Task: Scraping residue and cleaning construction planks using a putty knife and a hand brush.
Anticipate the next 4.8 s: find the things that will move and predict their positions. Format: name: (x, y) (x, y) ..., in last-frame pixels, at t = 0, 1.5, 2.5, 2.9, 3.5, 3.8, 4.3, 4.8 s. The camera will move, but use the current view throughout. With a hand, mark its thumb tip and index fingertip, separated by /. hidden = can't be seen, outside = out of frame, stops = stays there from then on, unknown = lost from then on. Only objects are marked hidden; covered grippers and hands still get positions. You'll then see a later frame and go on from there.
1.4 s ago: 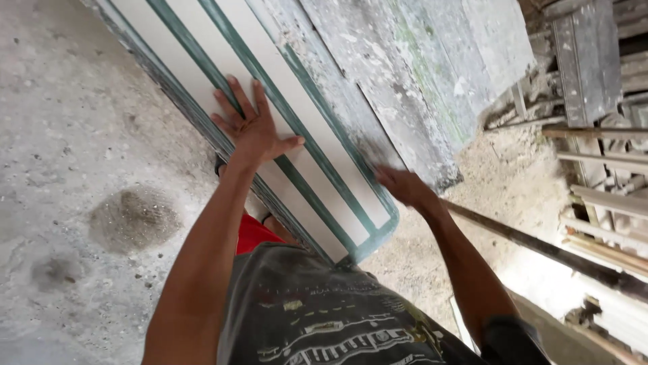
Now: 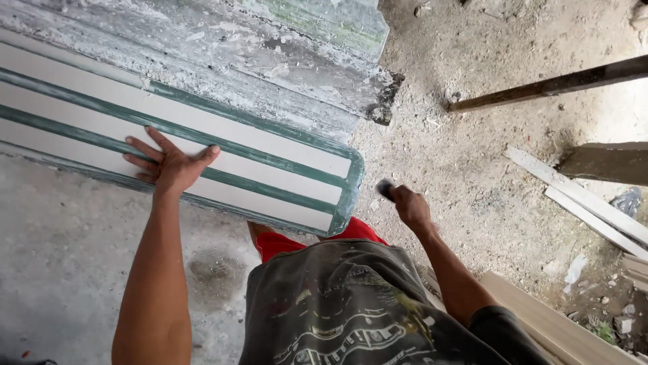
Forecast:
dark-handled putty knife: (388, 191) (450, 210) (288, 227) (254, 218) (222, 127) (116, 85) (119, 72) (98, 77)
left hand: (218, 149)/(148, 130) (380, 236)/(395, 244) (211, 183)/(193, 161) (181, 186)/(183, 165) (92, 126)/(52, 116) (62, 92)/(8, 89) (56, 90)/outside (55, 90)/(2, 87)
right hand: (391, 204)/(390, 204) (467, 191)/(462, 189) (297, 240)/(280, 226) (262, 234)/(251, 215) (224, 139)/(226, 122) (119, 94)/(129, 82) (125, 87)/(131, 72) (105, 92)/(116, 80)

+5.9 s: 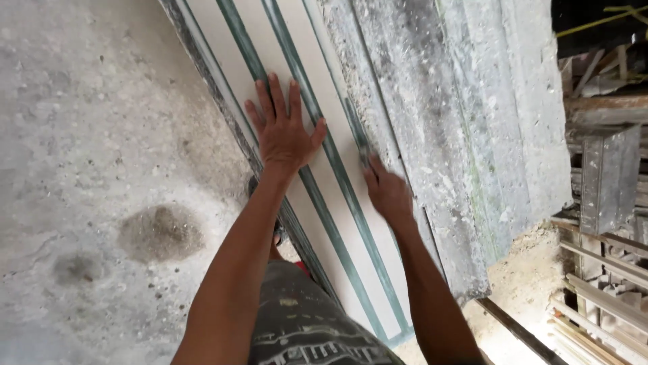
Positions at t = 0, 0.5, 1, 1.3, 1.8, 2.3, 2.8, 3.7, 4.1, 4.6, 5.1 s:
dark-handled putty knife: (367, 155) (351, 117) (350, 127) (351, 117) (342, 106) (345, 107) (336, 75) (322, 45) (317, 34) outside outside
left hand: (322, 122)/(294, 84) (323, 122)/(295, 84) (324, 124)/(295, 86) (322, 123)/(294, 84) (288, 84)/(268, 40) outside outside stops
right hand: (365, 170)/(369, 156) (349, 136)/(355, 125) (350, 145)/(352, 131) (343, 132)/(351, 120) (333, 111)/(345, 107) (340, 110)/(346, 103) (327, 84)/(336, 76) (315, 48)/(326, 47) (307, 36)/(318, 31) (294, 7)/(309, 6) outside

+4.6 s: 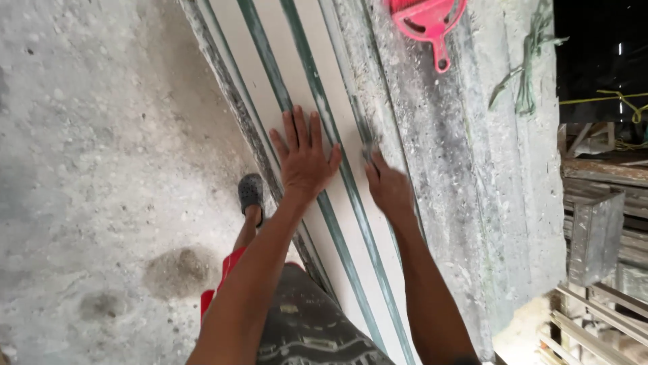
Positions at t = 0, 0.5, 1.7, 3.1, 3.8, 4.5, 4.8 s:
dark-handled putty knife: (370, 150) (361, 119) (380, 160) (405, 240) (440, 331) outside outside
left hand: (336, 144)/(314, 112) (336, 143)/(314, 111) (337, 143)/(315, 111) (333, 138)/(315, 107) (340, 134)/(320, 103) (334, 137)/(322, 119) (342, 141)/(326, 120)
right hand: (365, 162)/(371, 150) (360, 135)/(366, 125) (378, 162)/(378, 155) (416, 261)/(418, 267) (447, 352)/(443, 354) outside outside

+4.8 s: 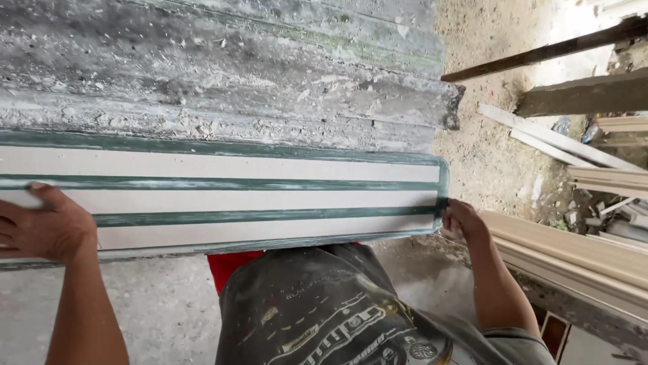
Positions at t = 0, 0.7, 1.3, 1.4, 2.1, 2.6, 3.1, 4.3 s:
dark-handled putty knife: (443, 207) (298, 155) (182, 154) (169, 152) outside outside outside outside
left hand: (34, 188)/outside (42, 185)/outside (43, 188)/outside (41, 188)/outside outside outside outside outside
right hand: (453, 202)/(445, 206) (307, 168)/(301, 153) (185, 166)/(185, 148) (173, 168)/(176, 149) outside outside outside outside

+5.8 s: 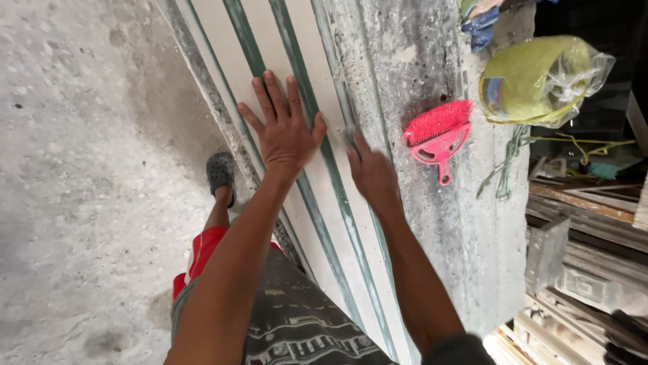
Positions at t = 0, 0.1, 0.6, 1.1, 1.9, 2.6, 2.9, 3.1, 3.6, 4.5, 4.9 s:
dark-handled putty knife: (351, 138) (344, 101) (335, 73) (333, 52) (332, 58) (340, 64) (342, 57) (337, 41) (336, 37) (374, 174) (334, 12)
right hand: (349, 151)/(356, 138) (343, 119)/(349, 107) (338, 96)/(344, 83) (336, 69)/(341, 54) (329, 74)/(337, 61) (342, 76)/(349, 63) (342, 66)/(347, 60) (334, 52)/(341, 42) (337, 54)/(344, 39) (372, 179)/(374, 173) (344, 15)/(339, 38)

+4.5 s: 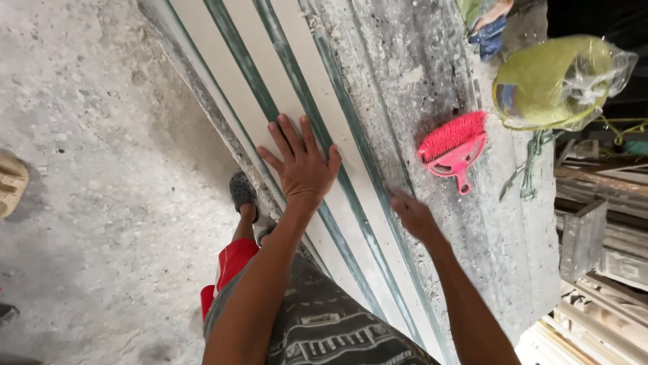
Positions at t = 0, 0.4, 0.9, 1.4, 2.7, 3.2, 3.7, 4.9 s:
dark-handled putty knife: (391, 195) (339, 51) (427, 295) (403, 238) (334, 76) (328, 53) (324, 41) outside
left hand: (331, 146)/(302, 119) (335, 148)/(301, 118) (332, 147)/(308, 120) (328, 143)/(303, 118) outside outside outside outside
right hand: (390, 201)/(391, 193) (349, 54)/(346, 73) (428, 304)/(431, 296) (403, 252)/(401, 234) (333, 88)/(342, 75) (325, 57)/(333, 49) (321, 39)/(330, 34) outside

